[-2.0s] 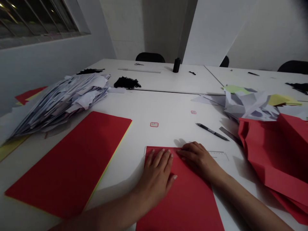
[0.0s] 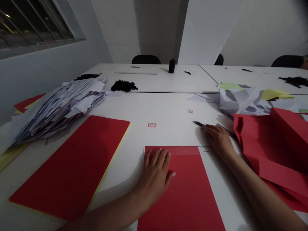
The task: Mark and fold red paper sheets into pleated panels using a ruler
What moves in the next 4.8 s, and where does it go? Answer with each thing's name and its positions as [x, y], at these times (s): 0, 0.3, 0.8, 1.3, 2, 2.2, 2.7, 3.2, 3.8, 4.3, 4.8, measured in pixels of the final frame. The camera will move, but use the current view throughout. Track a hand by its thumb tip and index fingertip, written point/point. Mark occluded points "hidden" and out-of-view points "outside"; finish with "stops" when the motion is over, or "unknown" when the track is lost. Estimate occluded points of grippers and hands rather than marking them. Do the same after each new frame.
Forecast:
black ballpoint pen: [206, 127] [206, 127] [206, 127] [207, 126] [241, 119] [226, 118] [174, 125] [178, 126] [185, 127] [182, 133] [181, 133]
right hand: [207, 132]/[202, 128] [207, 133]/[202, 128] [208, 133]/[202, 128] [210, 132]/[203, 128] [233, 120]/[236, 111] [216, 119]/[210, 116] [171, 125]/[169, 131] [177, 128]/[179, 123] [173, 130]/[176, 131] [166, 139]/[170, 140] [168, 139]/[172, 142]

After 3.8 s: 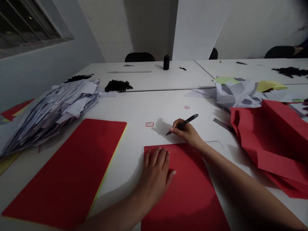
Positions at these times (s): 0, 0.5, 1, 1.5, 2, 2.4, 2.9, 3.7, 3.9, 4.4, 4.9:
clear plastic ruler: [180, 148] [179, 148] [178, 148] [178, 148] [178, 148] [178, 148] [180, 148] [182, 150] [187, 151] [190, 151] [191, 150]
black ballpoint pen: [182, 124] [180, 131] [179, 131] [178, 131] [177, 131] [177, 131] [182, 127] [203, 162] [208, 160] [204, 156] [206, 154]
left hand: [173, 170]/[171, 154] [172, 169]/[171, 154] [172, 169]/[171, 154] [172, 169]/[171, 153] [172, 169]/[171, 154] [172, 169]/[171, 154] [172, 169]/[171, 154] [164, 170]/[176, 162] [166, 170]/[171, 167] [174, 170]/[178, 157] [176, 170]/[181, 156]
right hand: [171, 129]/[173, 129] [164, 138]/[168, 139] [166, 138]/[171, 141] [165, 139]/[170, 141] [165, 139]/[170, 141] [165, 139]/[170, 141] [166, 133]/[170, 135] [194, 154]/[185, 152] [202, 154]/[191, 148] [196, 153]/[188, 146] [198, 152]/[191, 143]

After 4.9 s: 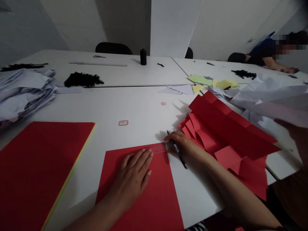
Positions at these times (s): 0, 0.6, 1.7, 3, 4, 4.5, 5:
clear plastic ruler: [165, 148] [165, 148] [165, 148] [165, 148] [182, 146] stops
black ballpoint pen: [177, 150] [177, 148] [177, 149] [177, 149] [158, 134] stops
right hand: [171, 149]/[164, 141] [169, 149]/[166, 139] [169, 150]/[165, 141] [169, 150]/[165, 141] [142, 141]/[145, 140] [144, 140]/[152, 141] [143, 141]/[152, 142]

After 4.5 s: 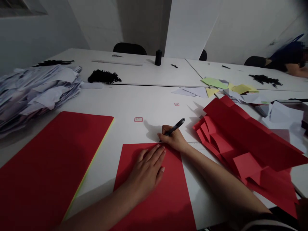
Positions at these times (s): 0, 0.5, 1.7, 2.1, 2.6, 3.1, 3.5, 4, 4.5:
red paper sheet: [156, 189] [156, 189] [156, 189] [156, 189] [156, 194] [173, 194] [174, 187] stops
clear plastic ruler: [196, 146] [197, 147] [178, 146] [175, 151] [169, 141] [163, 141] [167, 153] [164, 151] [164, 152]
black ballpoint pen: [172, 130] [171, 131] [179, 124] [196, 158] [190, 159] [177, 160] [174, 170] [178, 165] [180, 166]
left hand: [161, 167]/[166, 152] [162, 167]/[167, 152] [161, 166]/[167, 151] [162, 169]/[166, 153] [163, 173]/[168, 165] [161, 174]/[157, 157] [156, 171]/[158, 158] [155, 173]/[157, 154] [157, 173]/[157, 153]
right hand: [160, 135]/[167, 138] [159, 136]/[166, 139] [163, 126]/[168, 130] [183, 147]/[176, 142] [190, 150]/[180, 144] [178, 150]/[169, 144] [172, 158]/[162, 154] [170, 156]/[160, 152] [174, 156]/[164, 153]

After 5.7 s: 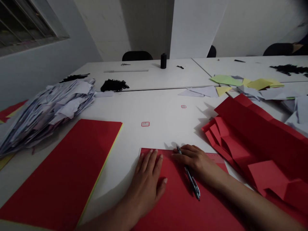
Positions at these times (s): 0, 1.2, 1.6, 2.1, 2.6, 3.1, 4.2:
clear plastic ruler: [172, 155] [170, 150] [169, 148] [172, 153] stops
black ballpoint pen: [188, 172] [186, 166] [185, 164] [189, 170] stops
right hand: [181, 161]/[170, 157] [178, 157]/[172, 153] [178, 155]/[172, 151] [180, 160]/[172, 156] [182, 161]/[173, 159] stops

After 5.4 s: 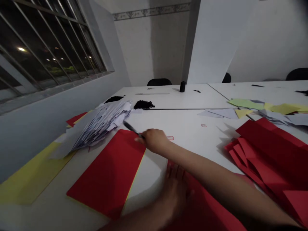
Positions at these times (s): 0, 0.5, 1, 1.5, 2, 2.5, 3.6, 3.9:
black ballpoint pen: [133, 130] [131, 122] [129, 112] [212, 137] [216, 141] [215, 142] [202, 146] [201, 146]

